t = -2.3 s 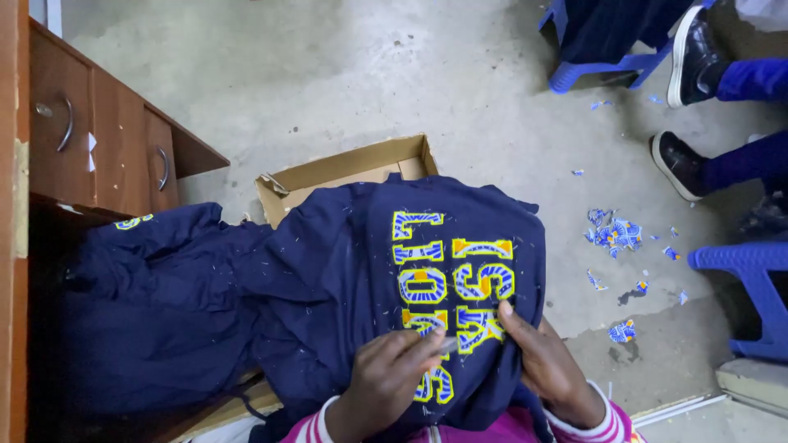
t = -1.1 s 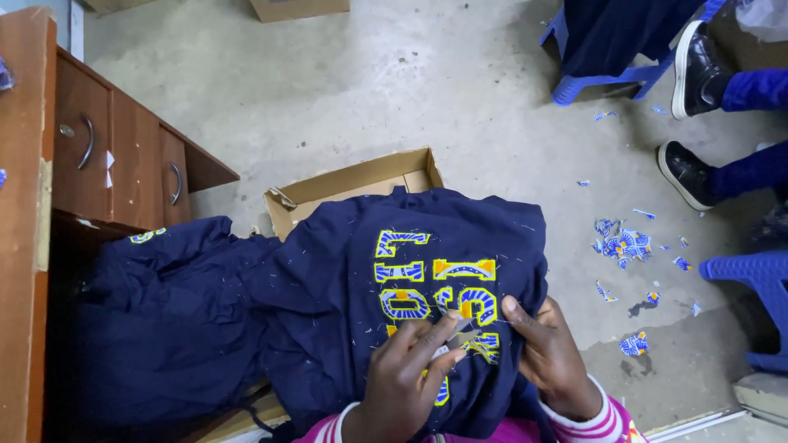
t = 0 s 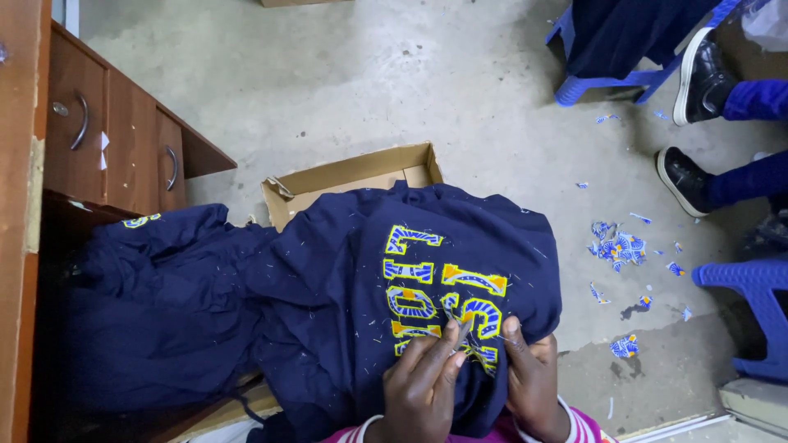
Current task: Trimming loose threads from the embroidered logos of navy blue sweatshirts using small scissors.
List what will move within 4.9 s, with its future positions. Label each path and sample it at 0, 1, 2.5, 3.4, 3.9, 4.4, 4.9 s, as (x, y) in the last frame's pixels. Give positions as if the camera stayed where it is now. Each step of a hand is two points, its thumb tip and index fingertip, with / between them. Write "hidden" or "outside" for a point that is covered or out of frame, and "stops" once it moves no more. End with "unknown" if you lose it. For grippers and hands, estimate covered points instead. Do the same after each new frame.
small thread snips: (461, 337) (470, 334) (481, 345) (465, 351) (463, 354) (458, 336) (460, 330)
left hand: (459, 356)/(455, 325) (469, 351)/(467, 320) (475, 360)/(471, 332) (461, 368)/(467, 339) (463, 367)/(473, 342) (454, 355)/(461, 322) (453, 344)/(466, 321)
right hand: (511, 320)/(484, 309) (504, 323)/(489, 315) (510, 332)/(506, 313) (509, 328)/(496, 297) (523, 317)/(508, 289) (503, 336)/(489, 315) (503, 336)/(489, 320)

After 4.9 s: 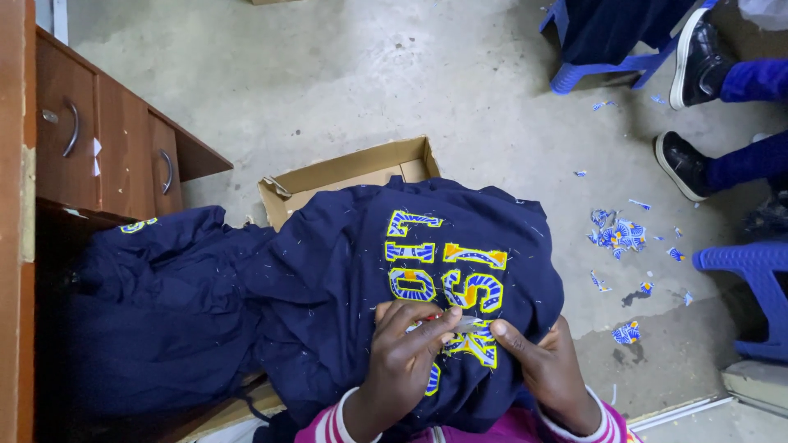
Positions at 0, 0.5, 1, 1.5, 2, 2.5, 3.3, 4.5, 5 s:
navy sweatshirt with embroidered logo: (404, 289) (400, 292) (404, 294) (405, 289) (406, 289) (405, 291) (395, 298) (394, 300) (387, 302)
small thread snips: (454, 322) (447, 331) (441, 315) (443, 320) (439, 317) (436, 320) (403, 316) (419, 342) (414, 343)
left hand: (449, 336)/(460, 313) (446, 346)/(458, 321) (440, 334)/(450, 306) (439, 330)/(451, 313) (433, 331)/(449, 308) (430, 334)/(441, 310) (407, 337)/(410, 305) (422, 355)/(409, 328) (418, 358)/(407, 331)
right hand: (497, 326)/(484, 311) (502, 325)/(492, 283) (503, 344)/(493, 306) (508, 340)/(494, 299) (511, 342)/(499, 299) (511, 350)/(494, 310) (498, 323)/(464, 300) (503, 342)/(488, 334) (495, 340)/(459, 316)

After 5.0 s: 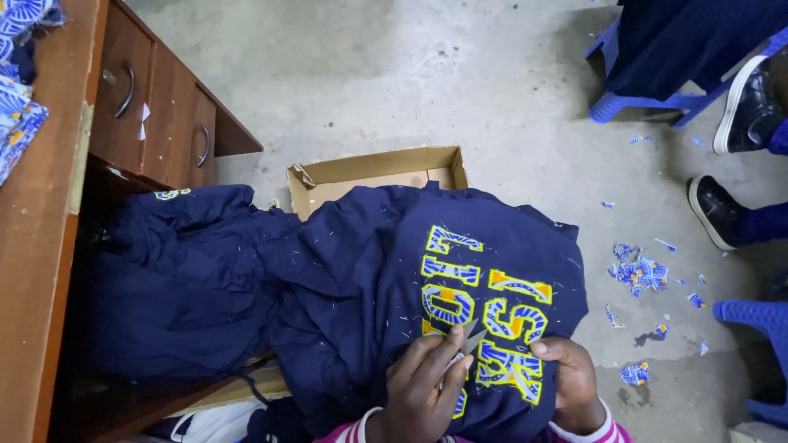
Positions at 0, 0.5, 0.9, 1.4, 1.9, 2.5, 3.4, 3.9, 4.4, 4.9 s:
small thread snips: (464, 343) (448, 337) (447, 338) (446, 336) (446, 336) (451, 334) (439, 317) (425, 292) (427, 290) (430, 296)
left hand: (466, 359)/(459, 330) (446, 354)/(442, 325) (443, 351)/(444, 322) (441, 352)/(444, 326) (440, 350)/(446, 326) (450, 353)/(448, 323) (434, 337)/(439, 316) (424, 305)/(428, 279) (425, 306)/(425, 278) (427, 306)/(432, 284)
right hand: (537, 352)/(501, 323) (543, 362)/(490, 309) (542, 357)/(493, 303) (541, 359)/(492, 302) (541, 358)/(497, 304) (531, 367)/(509, 319) (488, 313)/(472, 292) (500, 354)/(490, 346) (502, 357)/(493, 348) (503, 354)/(485, 345)

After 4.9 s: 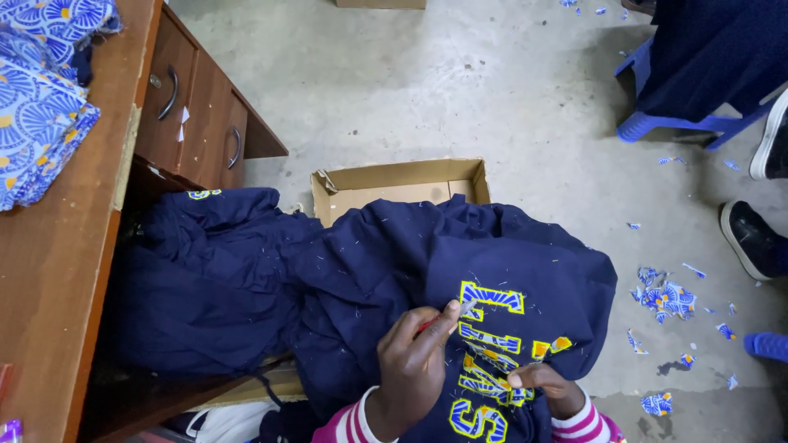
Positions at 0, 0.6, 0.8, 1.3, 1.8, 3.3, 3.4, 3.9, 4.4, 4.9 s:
navy sweatshirt with embroidered logo: (453, 303) (455, 303) (456, 305) (455, 307) (453, 306) (457, 304) (451, 303) (462, 310) (468, 313) (471, 306)
small thread snips: (454, 314) (457, 315) (456, 314) (444, 323) (446, 330) (458, 324) (457, 323) (520, 390) (475, 381) (493, 326)
left hand: (450, 324)/(457, 302) (449, 327)/(462, 301) (443, 326)/(464, 305) (441, 338)/(445, 309) (446, 347)/(440, 319) (449, 342)/(455, 316) (450, 341)/(452, 315) (516, 390)/(536, 358) (491, 401)/(512, 355) (485, 335)/(500, 313)
right hand: (520, 379)/(501, 368) (528, 392)/(517, 381) (534, 392)/(517, 385) (529, 385)/(514, 337) (524, 378)/(508, 359) (519, 380)/(510, 348) (515, 381)/(513, 385) (572, 290)/(551, 284) (542, 322)/(518, 322) (539, 330)/(523, 297)

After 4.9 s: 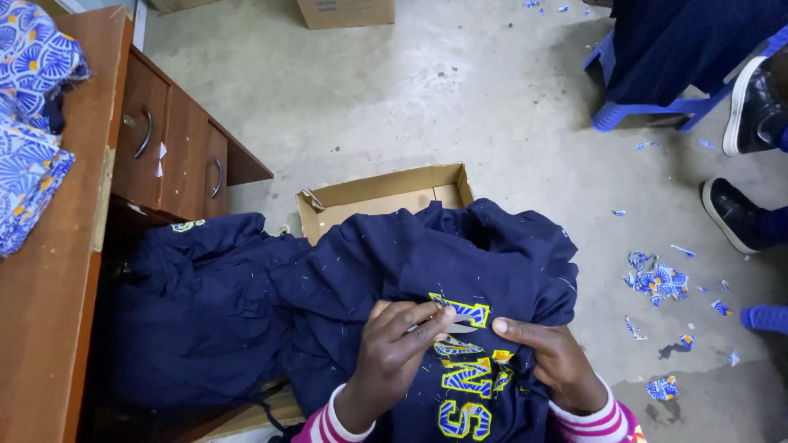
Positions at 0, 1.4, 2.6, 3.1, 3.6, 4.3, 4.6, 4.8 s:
navy sweatshirt with embroidered logo: (425, 308) (434, 306) (367, 309) (367, 309) (367, 309) hidden hidden hidden
navy sweatshirt with embroidered logo: (191, 317) (191, 317) (172, 314) (163, 329) (349, 331) (400, 336) (410, 324) (401, 331)
small thread snips: (448, 325) (472, 332) (213, 318) (202, 338) (265, 363) (390, 411) (465, 440) outside
left hand: (442, 335)/(452, 311) (469, 346)/(461, 323) (217, 316)/(211, 304) (214, 337)/(212, 329) outside (203, 381)/(214, 356) (456, 426)/(477, 401) (455, 440)/(481, 422)
right hand: (500, 324)/(485, 293) (495, 329)/(490, 296) (400, 320)/(410, 276) (403, 289)/(395, 296) (394, 256)/(393, 239) (535, 342)/(547, 386) (526, 326)/(525, 335) (511, 333)/(492, 324)

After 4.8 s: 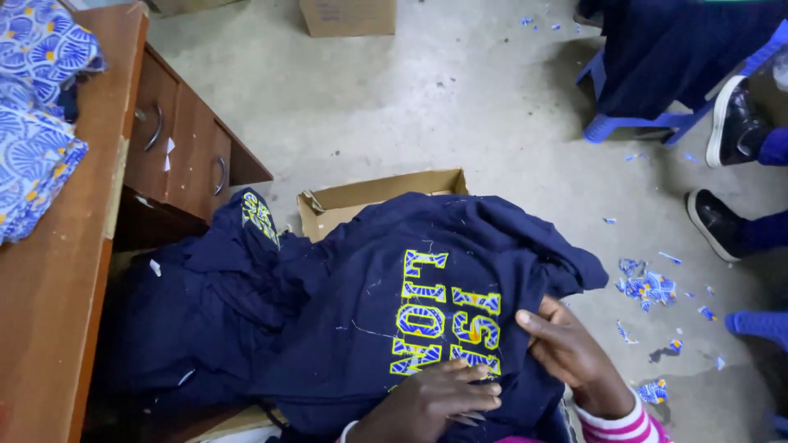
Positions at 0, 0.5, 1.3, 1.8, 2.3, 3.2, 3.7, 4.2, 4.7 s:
navy sweatshirt with embroidered logo: (412, 310) (422, 313) (424, 308) (426, 306) (428, 308) (426, 309) (424, 309) (435, 304) (444, 300)
small thread snips: (462, 417) (421, 361) (435, 362) (435, 356) (423, 357) (440, 359) (435, 352) (446, 347) (481, 334)
left hand: (465, 412)/(491, 396) (434, 370)/(421, 322) (442, 369)/(430, 343) (437, 370)/(427, 345) (427, 371)/(416, 346) (441, 371)/(437, 347) (434, 365)/(425, 345) (442, 361)/(438, 335) (480, 344)/(494, 323)
right hand: (520, 315)/(501, 307) (500, 356)/(499, 324) (490, 384)/(485, 358) (497, 364)/(489, 351) (488, 376)/(488, 358) (494, 388)/(490, 364) (495, 359)/(473, 349) (504, 355)/(515, 323) (522, 328)/(521, 298)

